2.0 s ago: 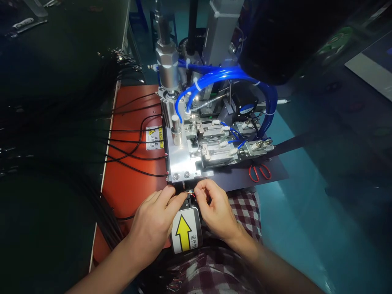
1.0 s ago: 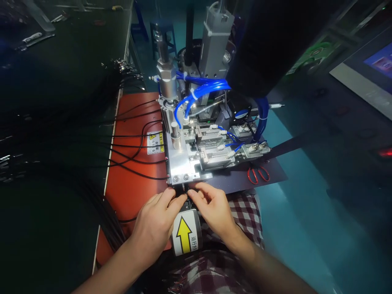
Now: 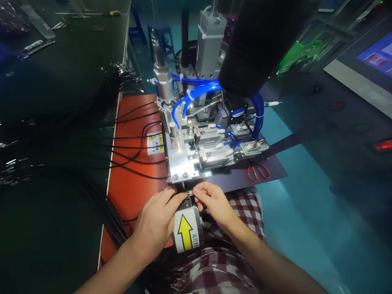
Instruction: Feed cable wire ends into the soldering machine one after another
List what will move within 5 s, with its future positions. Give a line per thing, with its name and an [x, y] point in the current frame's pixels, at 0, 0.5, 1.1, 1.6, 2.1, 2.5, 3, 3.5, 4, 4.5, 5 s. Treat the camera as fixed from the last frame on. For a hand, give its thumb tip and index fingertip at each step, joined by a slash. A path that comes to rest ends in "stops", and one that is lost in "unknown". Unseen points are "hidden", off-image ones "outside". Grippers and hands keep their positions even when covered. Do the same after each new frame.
black cable with stripped wire ends: [187, 194] [186, 195] [187, 195] [189, 193] [167, 201] [164, 200] [140, 190] stops
black cable with stripped wire ends: hidden hidden hidden hidden hidden hidden hidden [167, 261] [186, 238] [198, 219] [196, 216]
left hand: [178, 203]/[186, 196] [176, 204]/[186, 196] [178, 205]/[188, 196] [177, 207]/[189, 195] [152, 232]/[162, 204] [154, 229]/[160, 202] [151, 209]/[159, 191] [159, 261]/[169, 265] [181, 244]/[184, 252] [204, 223]/[202, 227] [199, 219]/[197, 227]
right hand: [192, 187]/[196, 196] [192, 187]/[197, 198] [192, 187]/[197, 199] [192, 187]/[196, 195] [192, 189]/[196, 197] [201, 184]/[198, 191] [210, 192]/[209, 199] [216, 199]/[214, 205] [207, 217]/[202, 220] [218, 208]/[214, 218] [204, 221]/[209, 227]

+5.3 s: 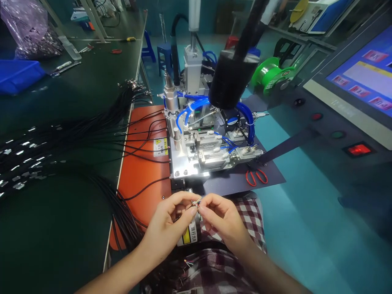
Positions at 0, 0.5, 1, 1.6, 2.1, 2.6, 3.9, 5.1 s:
left hand: [199, 208]/[201, 206] [197, 204]/[193, 208] [197, 203]/[195, 206] [197, 202]/[194, 206] [196, 204]/[195, 206] [198, 204]/[194, 209] [194, 203]/[190, 208] [193, 201]/[190, 207]
right hand: [199, 208]/[202, 214] [194, 211]/[198, 218] [198, 210]/[199, 215] [199, 201]/[200, 207] [199, 200]/[201, 208] [197, 201]/[199, 208] [194, 203]/[197, 206] [194, 203]/[196, 206]

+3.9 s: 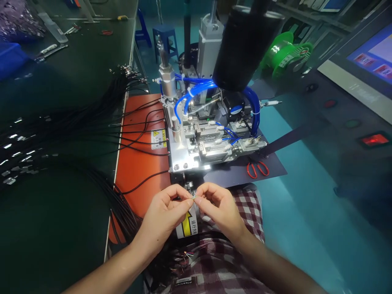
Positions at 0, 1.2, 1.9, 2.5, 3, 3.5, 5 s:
black cable with stripped wire ends: [191, 198] [191, 198] [191, 198] [193, 199] [186, 186] [188, 184] [190, 185]
left hand: [194, 198]/[191, 203] [193, 196]/[190, 201] [192, 196]/[191, 203] [197, 201]/[196, 201] [178, 189]/[186, 187] [173, 193]/[188, 185] [177, 192]/[189, 184]
right hand: [194, 198]/[197, 201] [195, 197]/[197, 200] [196, 195]/[196, 197] [197, 197]/[200, 205] [195, 182]/[199, 188] stops

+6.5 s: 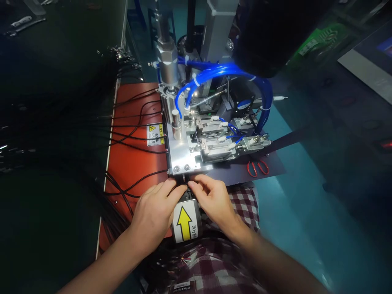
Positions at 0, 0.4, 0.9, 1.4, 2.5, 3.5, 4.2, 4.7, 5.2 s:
black cable with stripped wire ends: [186, 188] [187, 188] [187, 187] [187, 187] [187, 187] [189, 186] [166, 195] [162, 196] [140, 180]
left hand: [174, 196]/[185, 188] [174, 196]/[185, 187] [175, 195]/[186, 188] [175, 196]/[186, 188] [175, 199]/[188, 188] [178, 197]/[188, 186] [144, 222]/[156, 197] [141, 221]/[156, 196] [157, 250]/[167, 254]
right hand: [191, 183]/[190, 186] [192, 182]/[194, 186] [197, 181]/[199, 189] [195, 186]/[197, 192] [193, 180]/[198, 191] [194, 178]/[196, 187] [193, 180]/[195, 189] [216, 179]/[209, 187] [220, 182]/[215, 190]

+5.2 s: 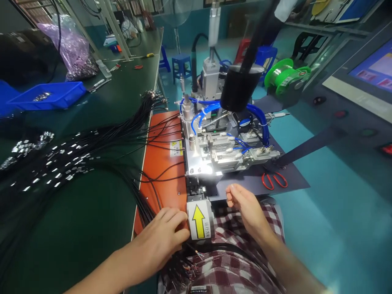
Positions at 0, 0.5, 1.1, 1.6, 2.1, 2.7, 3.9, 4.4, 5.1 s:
black cable with stripped wire ends: [190, 247] [205, 207] [211, 205] [203, 197] [202, 198] [201, 199] [203, 200] [206, 205] [202, 201]
left hand: [179, 232]/[186, 238] [196, 215]/[205, 211] [210, 207]/[212, 211] [204, 197]/[206, 205] [203, 198]/[205, 205] [204, 192]/[202, 198] [205, 198]/[206, 204] [210, 204]/[208, 209] [207, 198]/[204, 204]
right hand: [230, 185]/[226, 193] [229, 188]/[218, 202] [217, 197]/[217, 203] [216, 190]/[213, 197] [206, 198]/[208, 203] [203, 202]/[207, 211] [210, 193]/[209, 200] [207, 196]/[211, 203] [206, 203]/[209, 209]

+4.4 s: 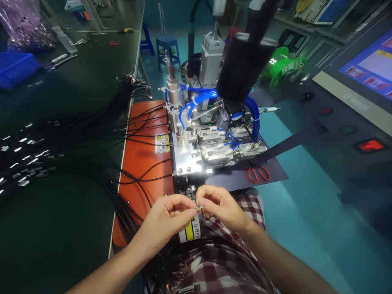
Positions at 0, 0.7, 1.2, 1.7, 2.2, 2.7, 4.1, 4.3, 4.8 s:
black cable with stripped wire ends: [196, 209] [191, 205] [191, 204] [192, 203] [192, 203] [192, 203] [189, 193] [190, 188] [191, 188]
left hand: [201, 208]/[198, 214] [197, 202]/[193, 208] [196, 201]/[194, 208] [198, 201]/[194, 209] [196, 201]/[193, 208] [198, 202]/[194, 209] [181, 196]/[188, 195] [177, 195]/[191, 189] [177, 194]/[191, 187]
right hand: [197, 200]/[200, 206] [195, 206]/[198, 213] [194, 203]/[197, 206] [194, 202]/[197, 205] [194, 203]/[196, 204] [194, 202]/[197, 205] [198, 185]/[202, 192] stops

